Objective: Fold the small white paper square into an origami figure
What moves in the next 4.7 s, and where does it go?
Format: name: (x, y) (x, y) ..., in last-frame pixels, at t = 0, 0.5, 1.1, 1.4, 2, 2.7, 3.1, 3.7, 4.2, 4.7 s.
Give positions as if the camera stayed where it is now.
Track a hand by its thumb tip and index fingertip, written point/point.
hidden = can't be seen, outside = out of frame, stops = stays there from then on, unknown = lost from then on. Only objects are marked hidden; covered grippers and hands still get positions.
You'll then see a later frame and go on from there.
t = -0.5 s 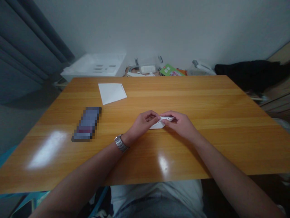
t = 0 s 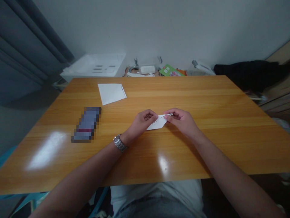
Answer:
folded white origami paper: (159, 122) (159, 122) (161, 124) (160, 123) (165, 116) (165, 119) (161, 124) (161, 129) stops
right hand: (165, 117)/(164, 115) (167, 113)/(167, 114) (166, 113)/(166, 115) (166, 115)/(165, 117) (172, 109)/(172, 111) (170, 111)/(170, 113) (167, 114)/(166, 114) (165, 116)/(164, 117) stops

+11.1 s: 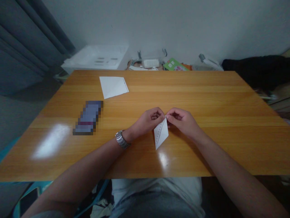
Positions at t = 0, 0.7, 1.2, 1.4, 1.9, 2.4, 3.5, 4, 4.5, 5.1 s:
folded white origami paper: (161, 132) (162, 125) (161, 121) (160, 119) (160, 117) (161, 120) (161, 112) stops
left hand: (168, 117)/(164, 119) (169, 121)/(164, 119) (166, 115)/(164, 116) (163, 111)/(162, 114) (162, 112)/(161, 115) (163, 114)/(161, 117) (155, 110)/(154, 111) (159, 117)/(162, 111) (164, 126)/(163, 113) (163, 125)/(164, 112)
right hand: (165, 117)/(167, 119) (169, 111)/(170, 114) (170, 109)/(171, 113) (170, 108)/(171, 112) (168, 111)/(169, 115) (166, 114)/(166, 117) (171, 110)/(169, 112) (171, 110)/(169, 112) (163, 119)/(162, 106) (161, 121)/(161, 106)

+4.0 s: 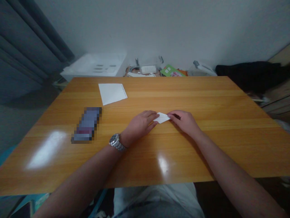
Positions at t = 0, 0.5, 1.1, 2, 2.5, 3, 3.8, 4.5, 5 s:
folded white origami paper: (160, 117) (160, 118) (160, 118) (160, 118) (160, 118) (161, 117) (156, 116) (153, 114) (157, 119)
left hand: (157, 122)/(160, 116) (162, 132)/(161, 118) (161, 130)/(162, 117) (152, 132)/(152, 118) (152, 130)/(152, 118) (165, 133)/(166, 121) (155, 127)/(159, 121) (153, 124)/(156, 116) (152, 124)/(159, 119)
right hand: (169, 116)/(166, 117) (161, 124)/(160, 111) stops

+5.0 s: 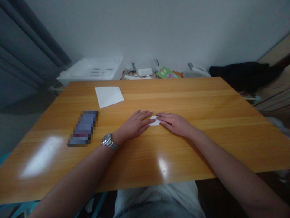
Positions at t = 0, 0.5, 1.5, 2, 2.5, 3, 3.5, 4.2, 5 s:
left hand: (149, 125)/(156, 120) (152, 126)/(153, 120) (155, 124)/(153, 123) (154, 121)/(153, 122) (152, 120)/(153, 121) (152, 120)/(154, 117) (152, 123)/(152, 120) stops
right hand: (162, 123)/(155, 119) (160, 124)/(156, 121) (158, 123)/(157, 125) (157, 121)/(157, 122) (157, 120)/(157, 121) (157, 120)/(157, 118) (157, 123)/(157, 121) (158, 122)/(156, 120) (157, 123)/(155, 118)

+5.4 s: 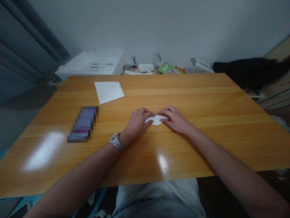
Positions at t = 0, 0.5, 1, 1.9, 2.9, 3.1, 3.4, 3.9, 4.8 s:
folded white origami paper: (157, 120) (157, 117) (156, 116) (156, 115) (154, 113) (154, 114) (153, 115) (154, 118) (155, 118)
left hand: (152, 121)/(155, 116) (151, 124)/(156, 120) (152, 124)/(155, 119) (154, 127)/(156, 120) (149, 123)/(152, 118) (150, 121)/(150, 114) (148, 119)/(150, 115) (153, 123)/(154, 120) (155, 123)/(155, 121)
right hand: (161, 120)/(157, 115) (162, 120)/(157, 116) (163, 121)/(158, 118) (163, 121)/(157, 118) (162, 123)/(156, 118) (160, 127)/(154, 122) (160, 123)/(154, 118) (160, 123)/(155, 121) (158, 121)/(157, 122)

